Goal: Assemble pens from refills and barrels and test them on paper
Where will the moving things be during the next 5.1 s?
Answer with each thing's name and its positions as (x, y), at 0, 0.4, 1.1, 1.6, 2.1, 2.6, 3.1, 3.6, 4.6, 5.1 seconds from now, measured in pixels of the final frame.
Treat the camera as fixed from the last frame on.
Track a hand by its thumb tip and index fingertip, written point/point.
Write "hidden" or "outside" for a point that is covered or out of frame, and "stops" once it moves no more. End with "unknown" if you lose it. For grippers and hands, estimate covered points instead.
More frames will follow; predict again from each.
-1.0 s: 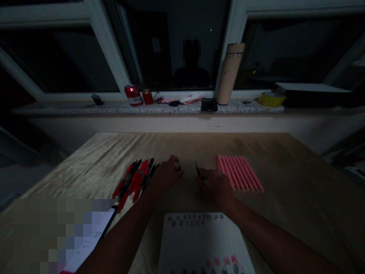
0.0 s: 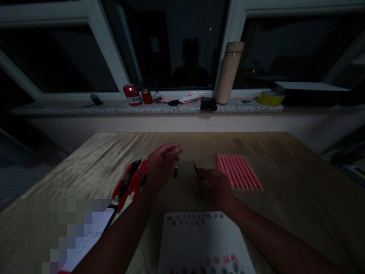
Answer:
thin black ink refill: (195, 167) (195, 168) (196, 168) (195, 169) (187, 157) (193, 170) stops
left hand: (179, 149)/(180, 148) (181, 166)/(182, 166) (183, 160)/(186, 159) (196, 165)/(196, 168) (177, 149)/(178, 152) (183, 171)/(185, 171) (186, 164)/(184, 166) (200, 178)/(194, 181) (191, 170)/(185, 177) (191, 182)/(192, 180)
right hand: (198, 178)/(196, 172) (198, 178)/(196, 173) (199, 178)/(197, 173) (199, 179)/(196, 172) (200, 179)/(197, 172) (200, 179)/(198, 172) (200, 179)/(197, 172) (201, 181)/(196, 171) (198, 186)/(193, 183) (200, 184)/(195, 183)

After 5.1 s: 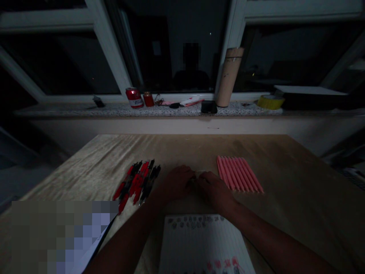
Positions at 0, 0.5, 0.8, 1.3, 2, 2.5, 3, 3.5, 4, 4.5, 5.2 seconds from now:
left hand: (192, 184)/(193, 182) (188, 179)/(190, 176) (187, 181)/(188, 179) (179, 182)/(185, 178) (187, 183)/(184, 185) (189, 183)/(186, 185) (185, 177)/(183, 179) (185, 182)/(185, 183) (181, 187)/(181, 188) (183, 184)/(182, 185) (184, 179)/(183, 180)

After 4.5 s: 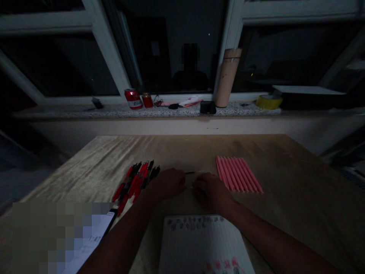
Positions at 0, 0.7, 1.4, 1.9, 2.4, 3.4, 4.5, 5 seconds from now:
left hand: (182, 185)/(181, 185) (184, 179)/(182, 181) (178, 192)/(181, 187) (178, 189)/(180, 190) (183, 186)/(187, 187) (190, 180)/(195, 181) (192, 177)/(199, 178) (195, 180)/(200, 178)
right hand: (196, 190)/(193, 187) (196, 189)/(194, 187) (195, 190)/(193, 187) (194, 190)/(194, 189) (199, 184)/(198, 186) (201, 182)/(194, 177) (202, 181)/(197, 181) (200, 184)/(197, 184)

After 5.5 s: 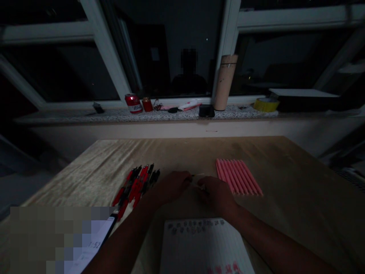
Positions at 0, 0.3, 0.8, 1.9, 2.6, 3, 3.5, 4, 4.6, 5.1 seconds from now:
black pen barrel: (200, 187) (198, 187) (198, 183) (196, 183) (196, 184) (197, 182) (198, 179) (204, 180) stops
left hand: (189, 183)/(191, 184) (184, 182)/(188, 182) (185, 184)/(188, 183) (189, 184)/(191, 184) (191, 191)/(195, 186) (195, 191)/(200, 183) (192, 182)/(196, 176) (194, 182)/(198, 179) (189, 175)/(191, 169) (183, 173)/(186, 170)
right hand: (198, 188)/(198, 185) (197, 192)/(197, 190) (200, 187)/(195, 184) (199, 189)/(193, 184) (197, 191)/(192, 185) (197, 190)/(192, 182) (200, 185)/(194, 176) (205, 183)/(200, 177) (208, 180)/(204, 173) (207, 182)/(204, 171)

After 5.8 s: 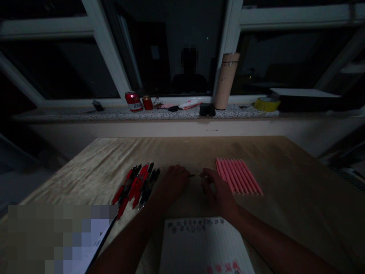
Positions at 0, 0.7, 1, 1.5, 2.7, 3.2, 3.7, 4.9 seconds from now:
left hand: (186, 178)/(189, 178) (184, 188)/(186, 179) (187, 188)/(189, 179) (188, 183)/(195, 185) (199, 179)/(200, 187) (190, 161)/(193, 172) (186, 157)/(190, 169) (189, 163)/(189, 171)
right hand: (205, 182)/(202, 172) (205, 182)/(201, 172) (205, 182)/(200, 173) (204, 183)/(200, 173) (202, 186)/(195, 181) (203, 186)/(196, 178) (203, 187)/(197, 179) (205, 183)/(200, 176)

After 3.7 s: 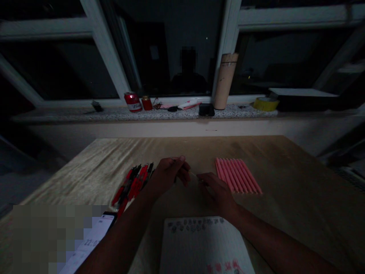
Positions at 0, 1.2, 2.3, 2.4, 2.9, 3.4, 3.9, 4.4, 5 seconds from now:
thin black ink refill: (189, 174) (196, 170) (195, 170) (195, 170) (195, 170) (195, 172) stops
left hand: (185, 157)/(189, 169) (189, 163)/(189, 171) (180, 177)/(180, 179) (181, 177)/(180, 179) (179, 176)/(179, 178) (178, 175)/(175, 173) (174, 175)/(174, 172) (178, 180)/(175, 179) (179, 178)/(175, 177)

